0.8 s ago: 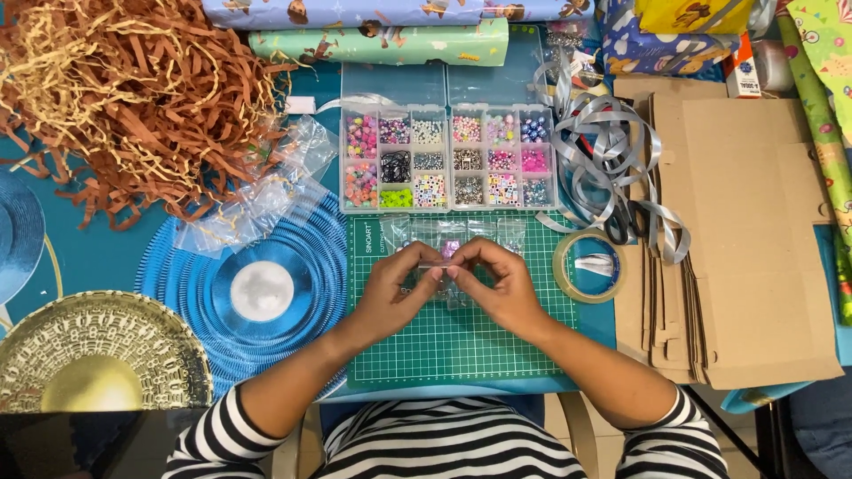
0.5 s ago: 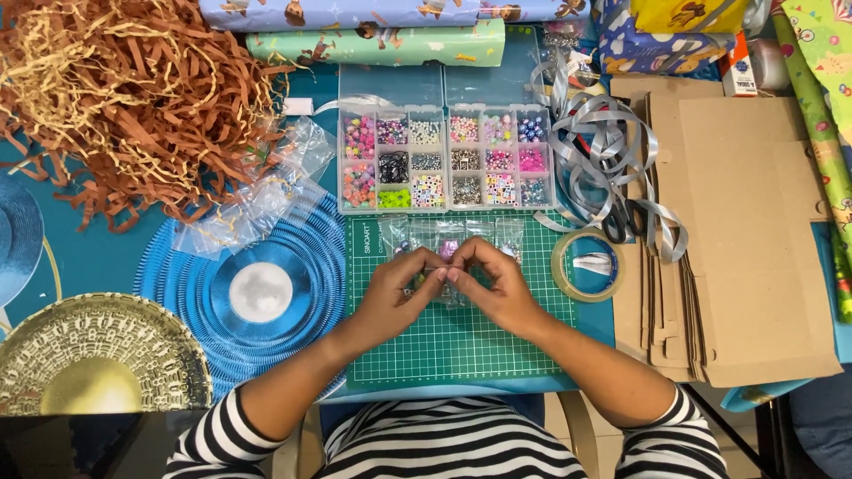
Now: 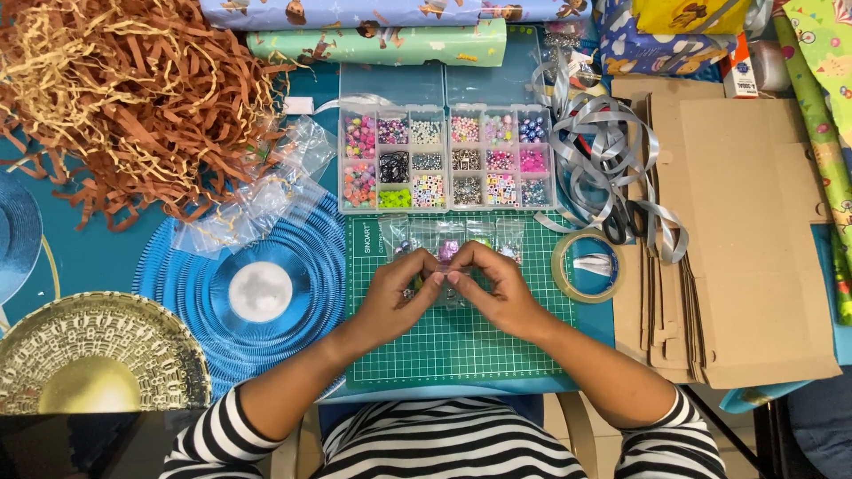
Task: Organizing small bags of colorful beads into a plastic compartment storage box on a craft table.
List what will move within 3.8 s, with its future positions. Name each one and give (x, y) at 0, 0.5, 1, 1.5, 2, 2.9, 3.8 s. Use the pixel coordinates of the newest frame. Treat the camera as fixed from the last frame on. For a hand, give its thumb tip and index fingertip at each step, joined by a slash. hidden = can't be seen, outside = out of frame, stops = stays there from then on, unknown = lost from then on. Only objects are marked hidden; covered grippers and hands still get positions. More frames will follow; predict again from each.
small bag of pale yellow beads: (437, 278) (435, 282) (428, 289) (428, 289) (428, 289) (429, 302) (335, 279)
small bag of pink beads: (449, 246) (449, 246) (449, 246) (449, 246) (449, 246) (443, 256) (329, 265)
small bag of lime green beads: (479, 237) (479, 237) (479, 237) (479, 237) (479, 237) (465, 250) hidden
small bag of white letter beads: hidden hidden hidden (404, 291) (407, 302) (414, 322) hidden
left hand: (442, 274)/(445, 282) (423, 268)/(426, 278) (427, 259)/(433, 256) (405, 293)/(401, 262) (403, 272)/(405, 266) (421, 305)/(425, 295) (327, 273)/(331, 240)
right hand: (450, 275)/(449, 277) (472, 259)/(482, 286) (510, 238)/(506, 226) (489, 292)/(497, 281) (510, 253)/(513, 230) (464, 274)/(470, 260) (348, 304)/(340, 250)

